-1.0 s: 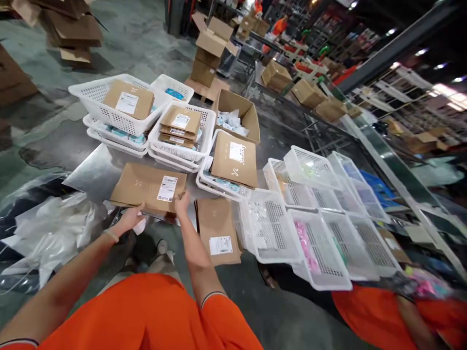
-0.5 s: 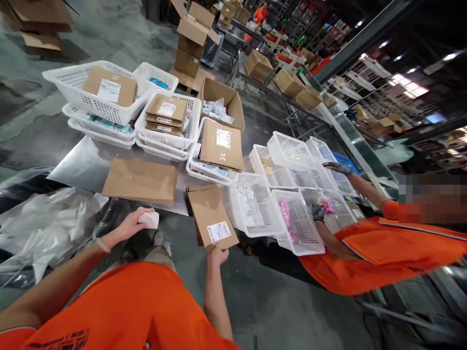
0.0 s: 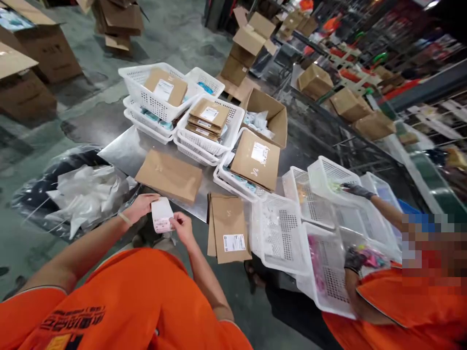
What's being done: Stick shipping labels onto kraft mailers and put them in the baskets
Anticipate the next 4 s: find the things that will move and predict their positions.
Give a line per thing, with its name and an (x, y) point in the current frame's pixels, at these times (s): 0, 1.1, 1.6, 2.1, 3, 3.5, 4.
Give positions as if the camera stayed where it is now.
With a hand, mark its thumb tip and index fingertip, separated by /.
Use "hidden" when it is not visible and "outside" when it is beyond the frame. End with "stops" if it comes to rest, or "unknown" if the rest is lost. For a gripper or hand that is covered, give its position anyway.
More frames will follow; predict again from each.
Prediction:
kraft mailer: (170, 176) (170, 176) (170, 176) (169, 174) (229, 230) stops
strip of shipping labels: (162, 215) (177, 200) (164, 213) (154, 204) (173, 218) (167, 217) (174, 209)
white shipping label: hidden (184, 180) (181, 180) (184, 175) (235, 243) stops
left hand: (158, 192)/(160, 196) (182, 209)/(179, 212) (168, 217)/(168, 214) (161, 200)/(162, 193) (176, 223)/(175, 220) (168, 204)/(168, 199) (178, 209)/(177, 206)
right hand: (169, 219)/(171, 218) (194, 171)/(193, 172) (185, 177)/(189, 170) (192, 186)/(196, 184) (195, 234)/(203, 229) (173, 211)/(175, 207) (181, 205)/(179, 207)

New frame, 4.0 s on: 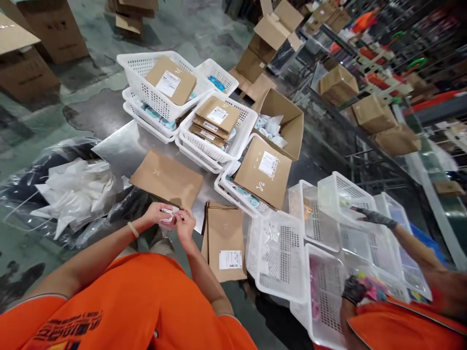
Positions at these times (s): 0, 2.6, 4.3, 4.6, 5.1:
strip of shipping labels: (168, 217) (161, 224) (175, 211) (162, 221) (151, 214)
left hand: (172, 219)/(172, 213) (165, 209)/(166, 201) (178, 217)/(175, 217) (166, 229)/(163, 225) (160, 205)/(161, 196)
right hand: (176, 213)/(174, 215) (168, 218)/(172, 214) (195, 181)/(195, 182) (193, 180)/(198, 175) (196, 193)/(196, 188)

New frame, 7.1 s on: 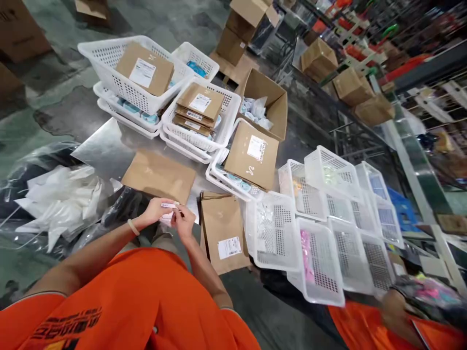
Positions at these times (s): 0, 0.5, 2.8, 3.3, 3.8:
kraft mailer: (159, 176) (159, 176) (158, 176) (197, 212) (222, 251)
strip of shipping labels: (169, 214) (170, 209) (152, 197) (148, 204) (153, 210)
left hand: (173, 210)/(174, 205) (174, 204)/(171, 198) (152, 187)/(148, 192) (140, 192)/(143, 194) (148, 200)/(145, 201)
right hand: (175, 208)/(172, 207) (179, 203)/(173, 204) (185, 187)/(187, 185) (217, 238)/(219, 241) (190, 235)/(200, 226)

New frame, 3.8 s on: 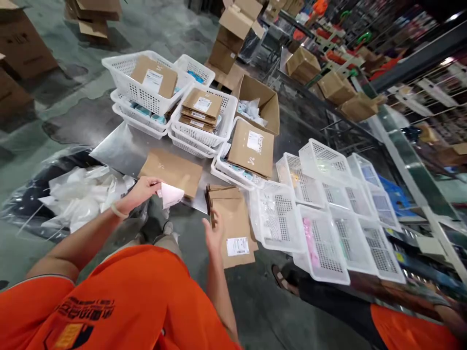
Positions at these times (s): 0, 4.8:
strip of shipping labels: (171, 195) (175, 215)
left hand: (167, 186)/(163, 189) (176, 185)/(177, 186)
right hand: (203, 220)/(211, 212) (183, 204)/(187, 201)

